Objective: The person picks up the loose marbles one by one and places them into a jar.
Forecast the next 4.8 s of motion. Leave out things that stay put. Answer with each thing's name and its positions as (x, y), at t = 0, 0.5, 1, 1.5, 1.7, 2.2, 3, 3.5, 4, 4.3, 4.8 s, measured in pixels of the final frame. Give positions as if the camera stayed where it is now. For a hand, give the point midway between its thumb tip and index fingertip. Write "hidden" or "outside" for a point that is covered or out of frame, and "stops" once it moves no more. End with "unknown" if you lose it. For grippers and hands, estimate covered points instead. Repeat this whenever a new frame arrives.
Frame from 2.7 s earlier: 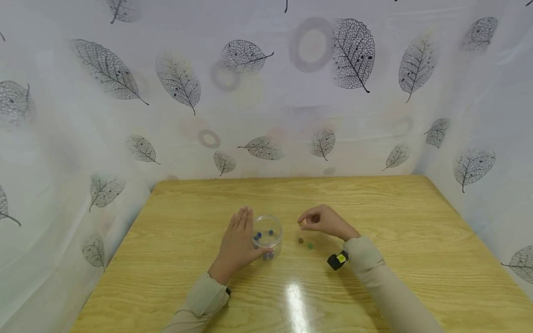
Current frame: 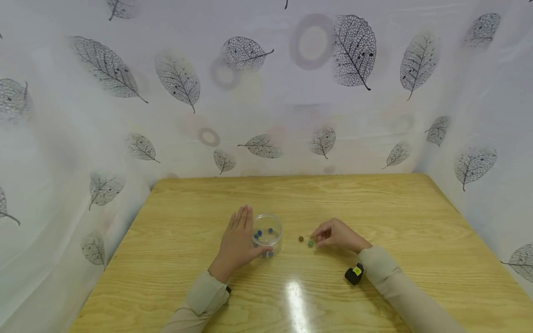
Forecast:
green marble: (311, 243) (310, 244) (311, 244) (313, 242) (316, 237) (318, 224) (295, 214) (280, 218) (271, 224) (265, 232) (265, 232)
right hand: (313, 244) (310, 247) (309, 248) (312, 245) (316, 240) (316, 227) (293, 219) (279, 221) (270, 225) (270, 224) (282, 220)

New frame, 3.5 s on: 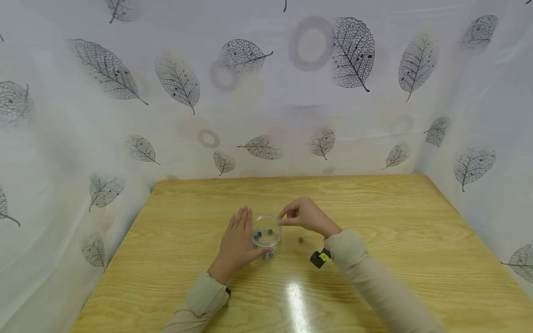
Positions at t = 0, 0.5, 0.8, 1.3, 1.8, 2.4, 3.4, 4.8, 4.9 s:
green marble: (279, 219) (270, 225) (264, 233) stops
brown marble: (301, 240) (301, 240) (301, 240) (301, 240) (301, 240) (301, 240) (301, 240) (303, 213) (301, 210)
right hand: (278, 222) (270, 226) (270, 225) (281, 221) (297, 236) (301, 243) (300, 243) (302, 215) (300, 212)

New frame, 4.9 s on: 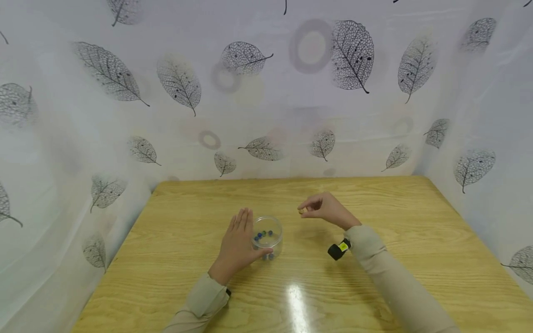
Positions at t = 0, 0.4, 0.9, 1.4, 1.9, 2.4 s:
brown marble: (301, 211) (288, 207) (277, 212) (273, 216) (267, 239) (267, 239)
right hand: (300, 213) (286, 209) (274, 213) stops

